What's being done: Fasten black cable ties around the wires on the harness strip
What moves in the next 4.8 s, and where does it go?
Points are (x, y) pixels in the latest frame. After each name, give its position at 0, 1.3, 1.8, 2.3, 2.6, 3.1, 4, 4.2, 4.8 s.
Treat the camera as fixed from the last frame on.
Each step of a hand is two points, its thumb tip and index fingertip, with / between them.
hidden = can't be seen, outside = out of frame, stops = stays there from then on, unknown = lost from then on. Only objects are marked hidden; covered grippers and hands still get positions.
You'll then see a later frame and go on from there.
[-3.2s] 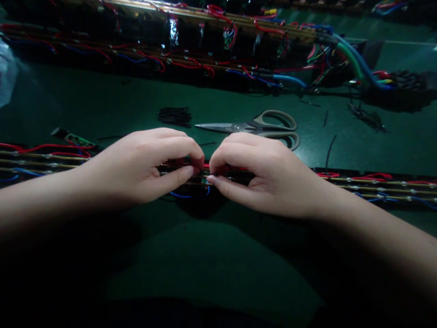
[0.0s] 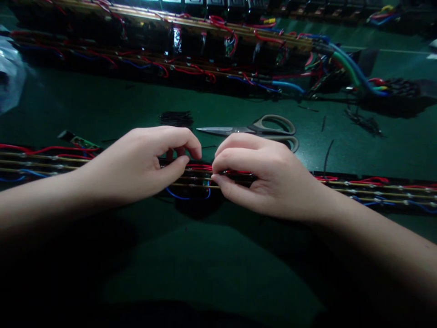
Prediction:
left hand: (187, 157)/(197, 159) (193, 160)/(199, 164) (192, 164)/(203, 168) (193, 166)/(205, 170) (193, 165)/(205, 169) (193, 165)/(206, 169) (193, 166)/(210, 169) (193, 167)/(206, 169) (192, 167)/(206, 167)
right hand: (217, 172)/(218, 183) (214, 170)/(211, 174) stops

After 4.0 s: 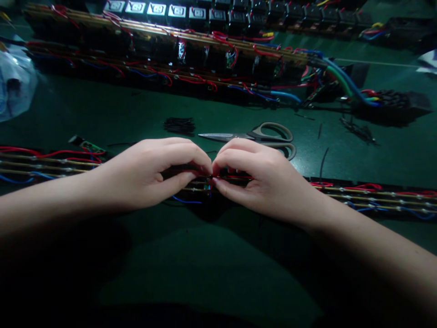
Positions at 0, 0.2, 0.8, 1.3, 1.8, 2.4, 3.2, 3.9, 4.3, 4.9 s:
right hand: (215, 176)/(215, 179) (215, 175)/(213, 177) (216, 175)/(214, 176) (217, 172)/(217, 175) (220, 168)/(217, 176) (224, 168)/(215, 178) (222, 171)/(220, 183) (219, 173)/(218, 183) (218, 176)/(217, 183) (217, 176)/(217, 182)

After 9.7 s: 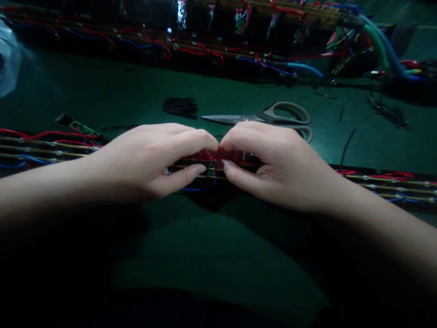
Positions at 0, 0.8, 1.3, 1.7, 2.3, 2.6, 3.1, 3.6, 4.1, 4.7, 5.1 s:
left hand: (200, 165)/(211, 160) (201, 164)/(212, 159) (200, 164)/(211, 160) (201, 163)/(212, 161) (202, 162)/(210, 162) (202, 159)/(207, 162) (201, 154)/(207, 160) stops
right hand: (225, 160)/(223, 166) (224, 161)/(223, 167) (223, 160)/(223, 168) (224, 160)/(224, 167) (221, 162)/(224, 169) (223, 161)/(225, 167) (216, 167)/(221, 169) (219, 163)/(214, 166) (219, 168)/(218, 174) (219, 165)/(221, 173) (220, 165)/(222, 174)

